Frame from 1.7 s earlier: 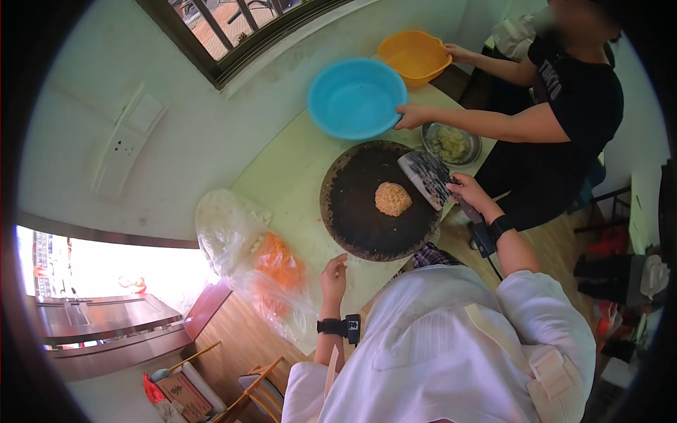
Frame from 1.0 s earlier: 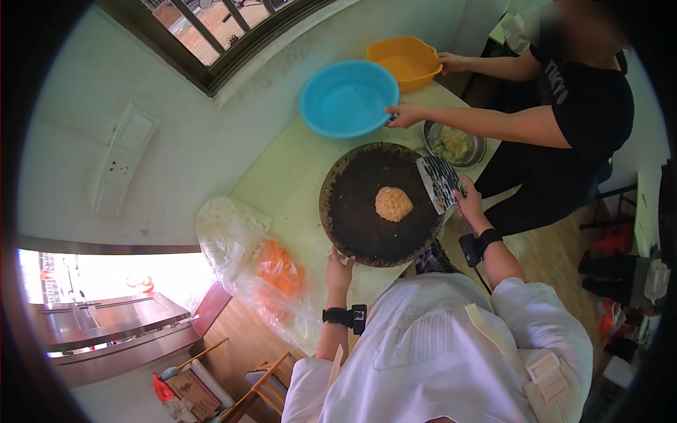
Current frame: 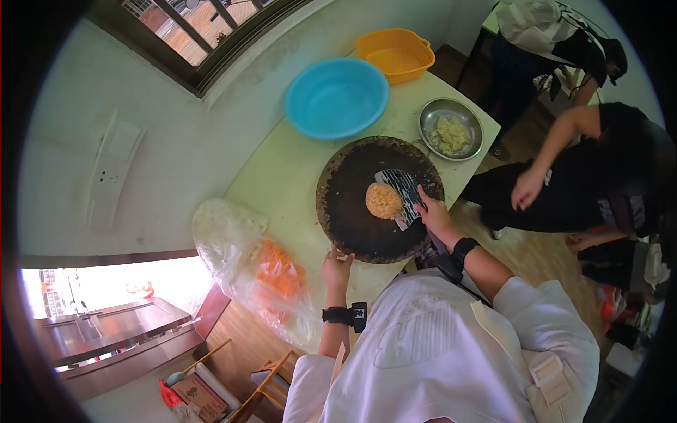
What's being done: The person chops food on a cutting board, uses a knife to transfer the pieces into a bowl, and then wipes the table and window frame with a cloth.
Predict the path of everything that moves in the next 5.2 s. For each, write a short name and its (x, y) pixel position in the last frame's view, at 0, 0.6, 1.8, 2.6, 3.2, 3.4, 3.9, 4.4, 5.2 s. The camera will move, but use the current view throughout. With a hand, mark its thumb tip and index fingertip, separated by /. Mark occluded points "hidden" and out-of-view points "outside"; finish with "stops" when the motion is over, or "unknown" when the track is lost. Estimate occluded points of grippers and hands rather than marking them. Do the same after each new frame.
left hand: (353, 256)/(335, 246) (353, 257)/(333, 244) (346, 248)/(325, 235) (379, 272)/(362, 266) (414, 264)/(400, 251) (423, 265)/(410, 251) (416, 290)/(402, 279) (387, 307)/(370, 297) (350, 308)/(335, 297)
right hand: (415, 207)/(420, 185) (420, 207)/(421, 190) (426, 242)/(436, 238) (481, 224)/(487, 230) (486, 230)/(489, 233) (491, 232)/(493, 235) (481, 242)/(483, 245) (454, 261)/(457, 263) (449, 231)/(458, 224)

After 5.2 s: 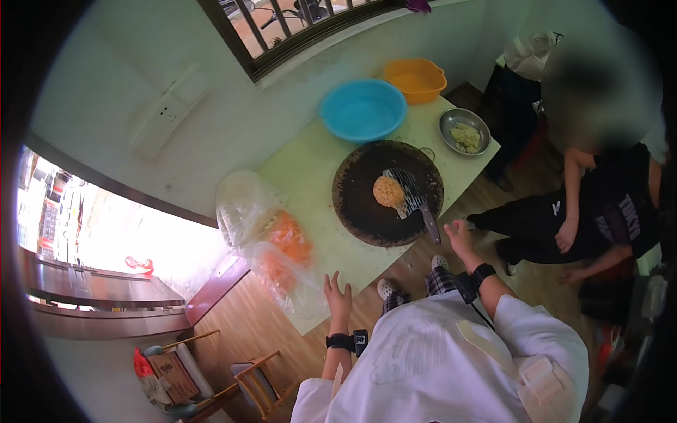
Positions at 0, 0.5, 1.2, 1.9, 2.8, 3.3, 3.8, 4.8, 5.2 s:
left hand: (348, 286)/(336, 272) (352, 262)/(345, 252) (404, 253)/(395, 254) (459, 323)/(459, 325) (454, 306)/(431, 301) (454, 324)/(445, 321) (474, 311)/(464, 307) (452, 352)/(452, 353) (480, 359)/(480, 364)
right hand: (447, 224)/(456, 220) (459, 205)/(458, 208) (424, 135)/(421, 129) (422, 140)/(426, 142) (466, 226)/(458, 226) (477, 239)/(478, 234) (480, 241)/(470, 244) (456, 252)/(457, 249) (458, 262)/(459, 260)

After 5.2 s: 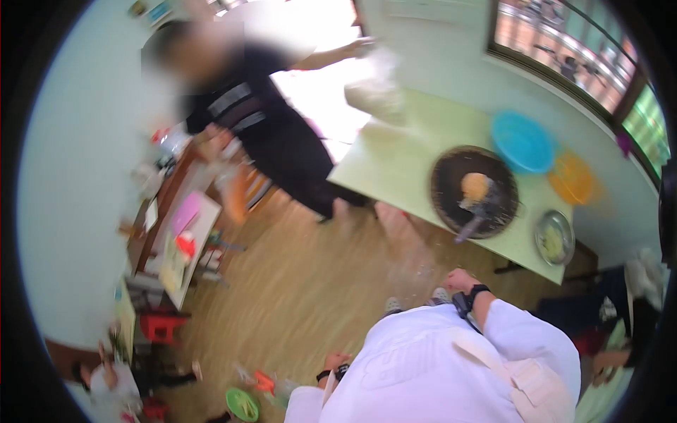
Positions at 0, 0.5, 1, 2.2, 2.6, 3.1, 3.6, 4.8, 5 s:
left hand: (352, 355)/(346, 359) (363, 277)/(363, 273) (408, 287)/(411, 288) (315, 354)/(315, 354) (395, 315)/(384, 315) (366, 298)/(369, 295) (391, 278)/(392, 276) (401, 224)/(403, 224) (376, 210)/(378, 210)
right hand: (445, 285)/(447, 286) (507, 323)/(504, 326) (385, 417)/(385, 417) (426, 382)/(424, 384) (435, 402)/(432, 404) (448, 341)/(446, 347) (525, 223)/(526, 222) (524, 242)/(530, 240) (498, 256)/(507, 253)

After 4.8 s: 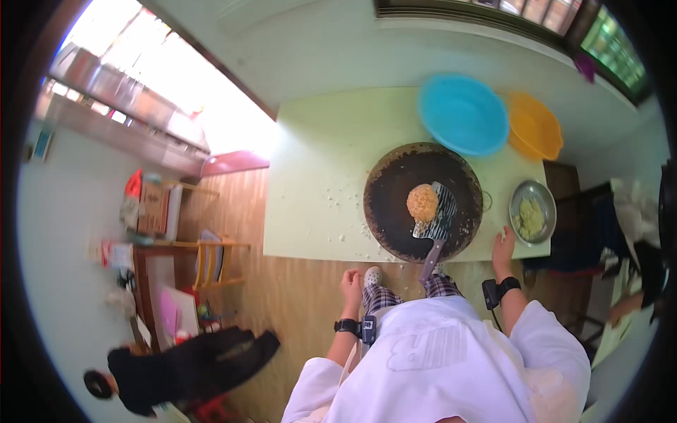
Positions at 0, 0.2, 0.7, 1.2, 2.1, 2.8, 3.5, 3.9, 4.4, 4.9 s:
cleaver with black patterned blade: (439, 222) (439, 222) (439, 222) (437, 223) (438, 219) (435, 211) (485, 125) (494, 108) (455, 173) (432, 203)
pile of chopped orange-tan food: (422, 202) (422, 202) (422, 202) (422, 202) (423, 200) (416, 202) (456, 115) (455, 108) stops
left hand: (357, 272)/(358, 270) (325, 269)/(327, 266) (304, 314)/(307, 315) (322, 305)/(324, 304) (424, 200)/(411, 183) (414, 192)/(412, 183) (447, 107)/(444, 95) (423, 99)/(427, 100) (401, 204)/(390, 188) (430, 221)/(420, 196)
right hand: (498, 234)/(504, 227) (473, 264)/(483, 256) (427, 268)/(428, 265) (420, 255)/(428, 257) (421, 259)/(438, 256) (429, 252)/(437, 238) (485, 164)/(494, 155) (503, 139)/(512, 133) (477, 203)/(481, 200) (443, 242)/(451, 238)

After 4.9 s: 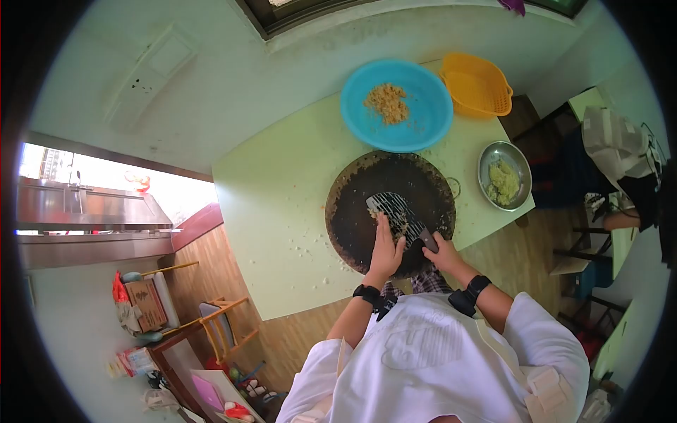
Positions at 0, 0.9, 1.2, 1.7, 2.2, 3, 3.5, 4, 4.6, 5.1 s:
cleaver with black patterned blade: (398, 217) (380, 220) (383, 221) (416, 126) (432, 126) (432, 146) (418, 143) (454, 164) (459, 203) (418, 219)
left hand: (402, 237)/(383, 216) (380, 235)/(364, 214) (374, 232)/(359, 206) (438, 175)/(432, 140) (416, 118)/(405, 98) (426, 120)/(421, 102) (389, 128)/(378, 119) (370, 79)/(363, 72) (402, 79)/(386, 79) (358, 161)/(351, 151)
right hand: (423, 249)/(430, 241) (385, 267)/(396, 261) (386, 267)/(392, 259) (424, 183)/(433, 176) (452, 164)/(457, 151) (474, 162)/(469, 155) (468, 153)/(462, 147) (498, 189)/(499, 179) (498, 232)/(500, 220) (456, 238)/(456, 232)

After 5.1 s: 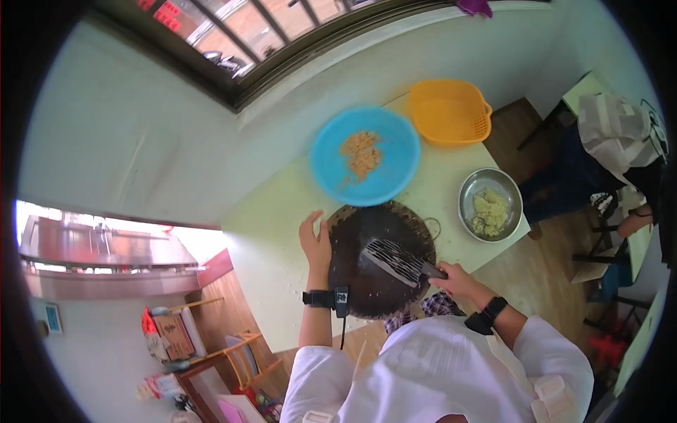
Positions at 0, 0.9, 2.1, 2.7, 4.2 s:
cleaver with black patterned blade: (399, 262) (382, 256) stops
left hand: (324, 221)/(318, 212) (305, 285)/(328, 269) (317, 337)/(319, 328) (362, 382)/(364, 379) (338, 313)/(343, 315)
right hand: (431, 282)/(434, 274) (339, 312)/(345, 279) (453, 274)/(462, 257) (441, 252)/(440, 235) (429, 226)/(439, 212)

